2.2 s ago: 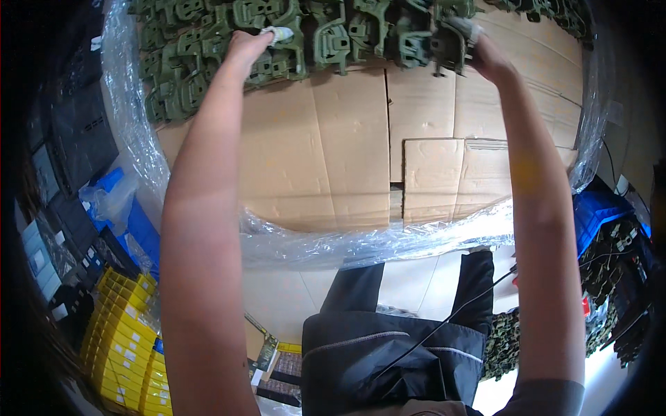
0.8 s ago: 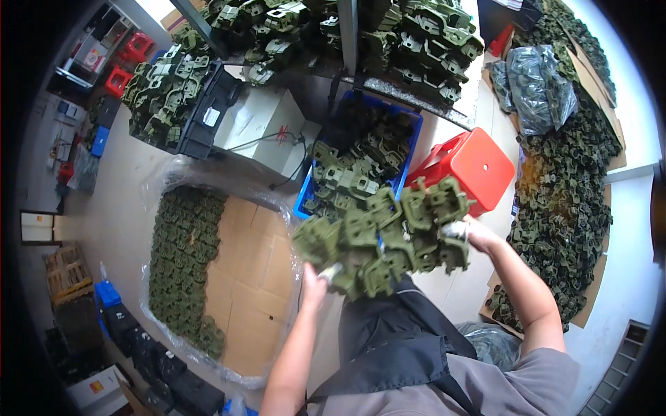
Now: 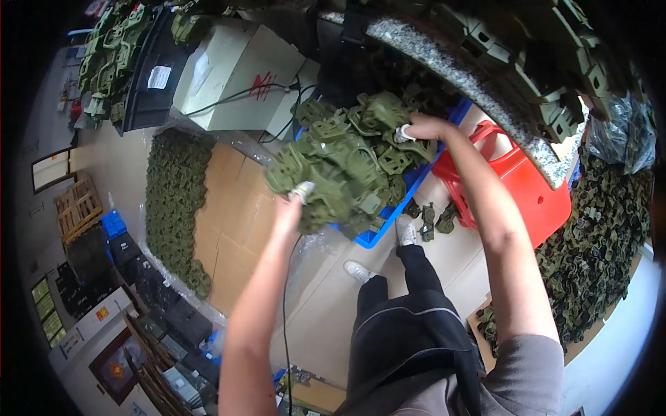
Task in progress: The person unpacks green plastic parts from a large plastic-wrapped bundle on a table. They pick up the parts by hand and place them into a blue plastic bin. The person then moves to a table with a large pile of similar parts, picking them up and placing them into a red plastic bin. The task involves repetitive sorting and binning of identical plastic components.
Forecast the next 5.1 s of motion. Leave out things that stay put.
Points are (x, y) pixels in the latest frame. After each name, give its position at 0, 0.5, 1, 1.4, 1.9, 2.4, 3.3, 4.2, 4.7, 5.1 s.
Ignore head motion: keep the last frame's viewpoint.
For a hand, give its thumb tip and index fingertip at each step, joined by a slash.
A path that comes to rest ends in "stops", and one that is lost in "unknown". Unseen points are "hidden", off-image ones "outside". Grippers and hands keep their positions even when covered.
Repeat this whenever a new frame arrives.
green plastic shell with square openings: hidden hidden (309, 204) (307, 227) (333, 183) (333, 183) (333, 183) (333, 183) (333, 183) hidden
green plastic shell: hidden hidden hidden hidden (413, 223) (390, 198) (396, 191) (396, 191) hidden hidden
green plastic shell: (428, 222) (428, 222) (428, 222) (428, 222) (428, 222) (428, 222) (428, 222) (421, 265) (469, 397) outside
green plastic shell: (447, 218) (447, 218) (447, 218) (447, 218) (447, 218) (447, 218) (447, 217) (436, 260) (571, 331) hidden
left hand: (310, 186)/(303, 178) (333, 195)/(325, 192) (312, 205)/(313, 196) (312, 233)/(310, 219) (402, 245)/(399, 226) (373, 224)/(370, 193) (411, 249)/(399, 228) (423, 271)/(425, 267) (432, 394)/(470, 366) (384, 410)/(404, 388)
right hand: (400, 138)/(397, 129) (386, 129)/(400, 92) (447, 233)/(445, 224) (444, 221)/(440, 207) (423, 228)/(417, 214) (416, 174)/(422, 173) (442, 233)/(454, 228) (431, 284)/(438, 263) (548, 373)/(569, 320) unknown

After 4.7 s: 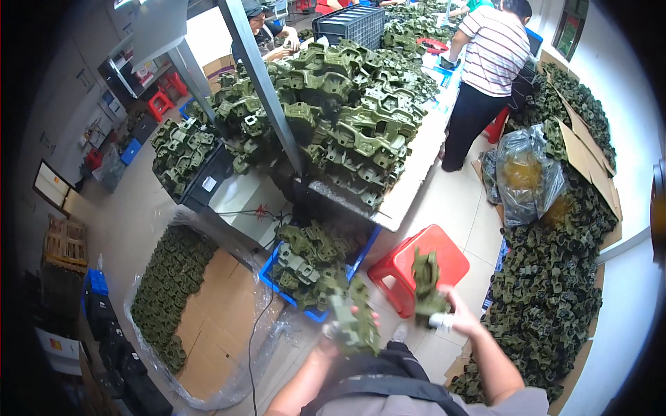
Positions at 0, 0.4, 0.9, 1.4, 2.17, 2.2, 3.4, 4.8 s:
stack of green plastic shells: hidden hidden hidden hidden hidden hidden (213, 359) (403, 300)
green plastic shell: (352, 312) (320, 314) (291, 259) (272, 306) (202, 354) (202, 354) (212, 351) hidden
green plastic shell: (427, 286) (390, 111) hidden hidden hidden hidden hidden hidden
left hand: (335, 324)/(355, 308) (305, 322)/(314, 305) (266, 287)/(306, 257) (284, 316)/(275, 308) (184, 361)/(190, 360) (184, 363)/(191, 362) (207, 373)/(205, 372) (352, 331)/(327, 308)
right hand: (432, 322)/(434, 290) (408, 132)/(407, 109) (398, 116)/(388, 92) (275, 319)/(271, 297) (209, 364)/(209, 362) (206, 363)/(207, 362) (213, 356)/(215, 357) (450, 377)/(453, 336)

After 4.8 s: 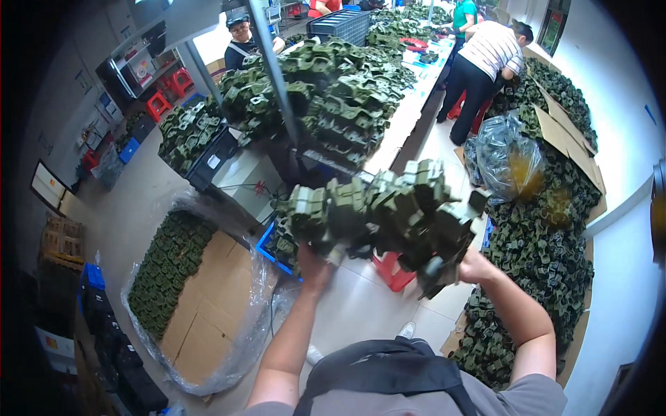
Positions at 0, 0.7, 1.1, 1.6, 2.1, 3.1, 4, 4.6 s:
stack of green plastic shells: (383, 220) (327, 36) (277, 74) (269, 81) (299, 78) (317, 74) stops
hollow green plastic half shell: hidden hidden hidden (313, 16) (342, 17) (373, 121) (407, 108) (407, 108)
olive plastic half shell: hidden hidden hidden hidden hidden (322, 62) (364, 75) (404, 257)
left hand: (341, 245)/(319, 226) (314, 55)/(297, 53) (287, 64)/(262, 81) (268, 80)/(253, 88) (316, 62)/(291, 56) (325, 61)/(307, 49) (353, 47)/(327, 44) (388, 243)/(380, 252)
right hand: (433, 275)/(427, 233) (393, 17)/(381, 19) (309, 18)/(299, 33) (308, 21)/(297, 35) (340, 34)/(333, 39) (396, 118)/(396, 125) (434, 180)/(426, 184) (432, 216)/(433, 218)

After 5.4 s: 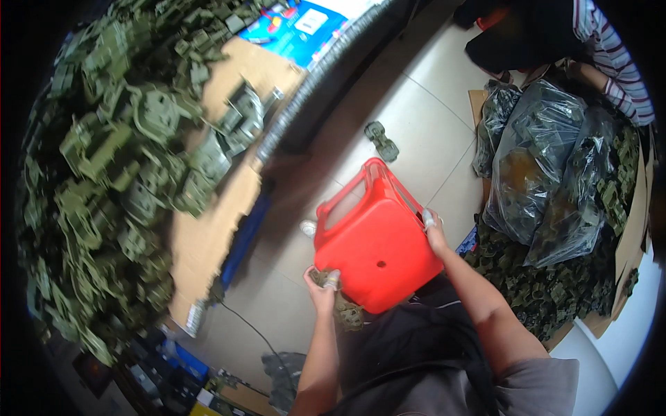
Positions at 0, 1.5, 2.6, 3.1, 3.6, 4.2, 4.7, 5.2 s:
red plastic stool: (377, 244) (387, 159) hidden hidden hidden hidden hidden hidden
olive plastic half shell: (339, 300) (329, 243) (307, 319) (271, 299) (286, 269) (293, 246) (294, 242) (318, 257)
green plastic shell: (381, 141) (435, 136) (195, 245) (333, 270) (230, 300) (230, 300) (280, 219) (313, 172)
left hand: (338, 271)/(319, 267) (353, 236)/(334, 199) (290, 326)/(285, 294) (244, 306)/(239, 267) (256, 279)/(269, 238) (278, 249)/(252, 221) (271, 243)/(260, 221) (331, 265)/(287, 225)
right hand: (427, 214)/(427, 210) (460, 144)/(459, 135) (209, 215)/(190, 205) (351, 232)/(325, 223) outside outside (329, 115)/(323, 104) (364, 124)/(353, 120)

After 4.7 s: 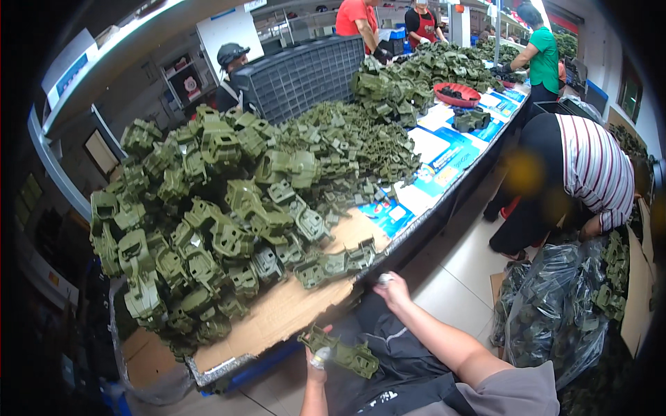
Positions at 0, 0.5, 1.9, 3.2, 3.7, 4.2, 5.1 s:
olive plastic half shell: (339, 352) (363, 354) (339, 363) (353, 383) (356, 387) (350, 383) (354, 373)
green plastic shell: (358, 310) (373, 304) (345, 228) stops
left hand: (324, 345)/(319, 330) (371, 361)/(348, 328) (345, 365)/(301, 335) (367, 374)/(363, 354) (369, 380)/(366, 363) (357, 373)/(356, 356) (342, 358)/(360, 355)
right hand: (385, 280)/(383, 272) (406, 288)/(400, 286) (368, 208)/(368, 178) (392, 359)/(376, 354) (392, 367)/(379, 363) (388, 358)/(372, 358) (430, 200)/(422, 192)

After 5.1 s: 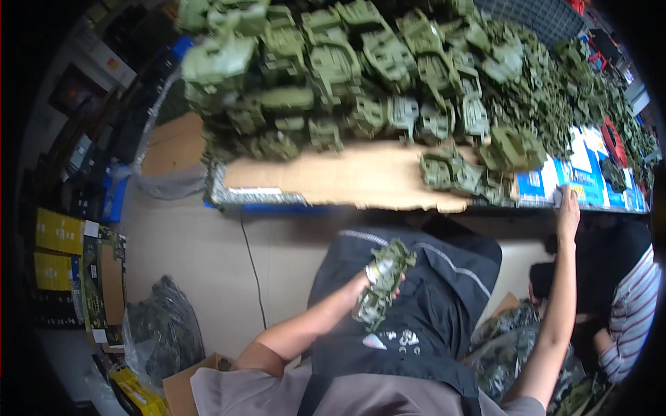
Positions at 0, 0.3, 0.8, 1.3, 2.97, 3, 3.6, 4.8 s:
hollow green plastic half shell: (465, 177) (465, 177) (465, 177) (465, 177) (467, 180) (464, 181) (411, 240) (366, 257)
olive plastic half shell: (383, 283) (391, 288) (392, 285) (394, 294) (378, 256) (377, 256) (372, 247) (354, 264)
left hand: (387, 261)/(402, 270) (392, 272)/(399, 257) (403, 263)/(407, 256) (407, 273)/(412, 265) (364, 246)/(385, 236) (365, 246)/(385, 235) (391, 262)/(364, 220) (369, 263)/(371, 240)
right hand: (562, 200)/(563, 187) (422, 361)/(412, 343) (410, 329)/(399, 318) (417, 326)/(403, 317) (491, 215)/(470, 191) (492, 214)/(471, 191) (426, 272)/(434, 239) (401, 294)/(395, 261)

